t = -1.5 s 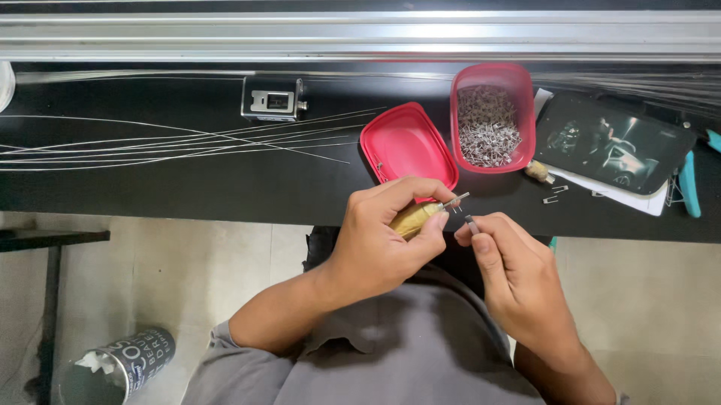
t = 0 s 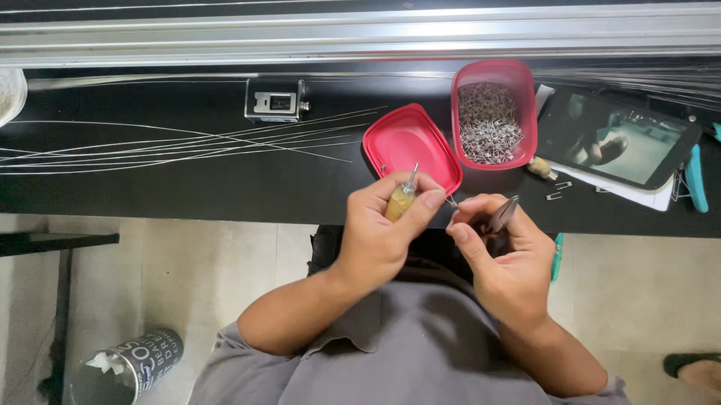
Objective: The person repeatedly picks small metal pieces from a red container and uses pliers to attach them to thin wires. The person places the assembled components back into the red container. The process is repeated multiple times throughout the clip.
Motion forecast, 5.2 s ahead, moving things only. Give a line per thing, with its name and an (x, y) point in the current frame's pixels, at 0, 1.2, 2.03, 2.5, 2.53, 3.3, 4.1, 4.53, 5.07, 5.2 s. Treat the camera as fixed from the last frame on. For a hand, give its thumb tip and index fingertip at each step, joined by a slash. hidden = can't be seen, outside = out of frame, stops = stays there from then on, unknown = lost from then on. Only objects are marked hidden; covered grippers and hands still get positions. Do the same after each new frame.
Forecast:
yellow-handled awl tool: (402, 197) hidden (410, 233) (419, 239) (419, 239) (425, 166) (419, 198) (417, 207) (423, 241) (423, 242)
small metal pliers: (499, 219) (498, 213) (448, 232) (449, 235) (449, 235) (471, 228) (473, 231) (494, 247) (514, 222) (509, 222)
small bent wire clip: (452, 202) hidden (439, 222) (441, 230) (441, 230) hidden hidden hidden hidden hidden
left hand: (442, 195)/(443, 191) (440, 241)/(458, 232) (426, 231)/(434, 218) (428, 237)/(435, 223) (428, 237)/(436, 223) (437, 169)/(472, 124) (394, 202)/(402, 210) (454, 211)/(448, 222) (450, 242)/(468, 223) (448, 242)/(464, 226)
right hand: (454, 222)/(459, 208) (463, 231)/(469, 208) (456, 244)/(444, 236) (456, 245)/(445, 243) (455, 245)/(444, 243) (480, 238)/(460, 241) (473, 246)/(457, 251) (459, 221)/(472, 217) (480, 224)/(482, 222) (476, 227)/(476, 224)

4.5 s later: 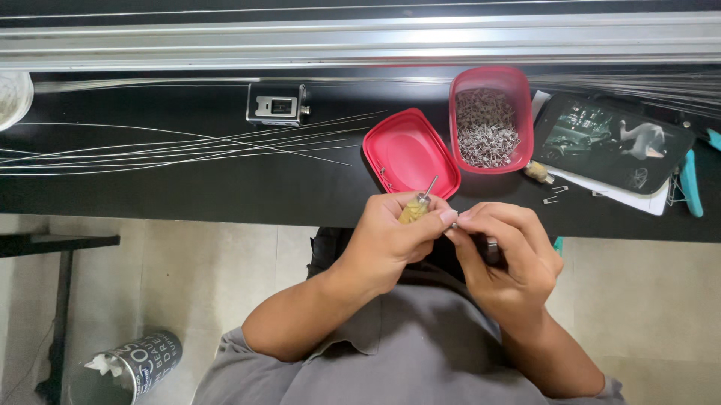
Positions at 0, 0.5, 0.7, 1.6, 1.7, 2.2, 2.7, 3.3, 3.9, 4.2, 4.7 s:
yellow-handled awl tool: (416, 208) (422, 241) (421, 241) (429, 229) (418, 232) (413, 235) (416, 234) (423, 214) (370, 184) (374, 179) (353, 189)
small metal pliers: (491, 246) (511, 223) (506, 222) (454, 232) (457, 231) (449, 231) (453, 230) (473, 222) (464, 229) (432, 218) (419, 221)
small bent wire clip: (454, 225) (468, 226) (465, 226) (450, 225) (449, 225) (440, 224) (444, 225) (455, 209) (384, 187) hidden hidden
left hand: (452, 212)/(447, 223) (447, 242)/(465, 223) (446, 242)/(461, 226) (426, 226)/(445, 219) (430, 223)/(444, 217) (430, 230)/(437, 218) (436, 233)/(441, 219) (439, 214)/(449, 198) (379, 186)/(375, 180) (372, 178)/(367, 181) (369, 188)/(374, 173)
right hand: (456, 221)/(469, 217) (478, 224)/(480, 223) (474, 227)/(474, 224) (464, 241)/(445, 238) (463, 244)/(442, 242) (459, 241)/(445, 235) (462, 241)/(449, 244) (477, 233)/(457, 243) (444, 228)/(447, 216) (424, 219)/(423, 202) (426, 216)/(418, 209)

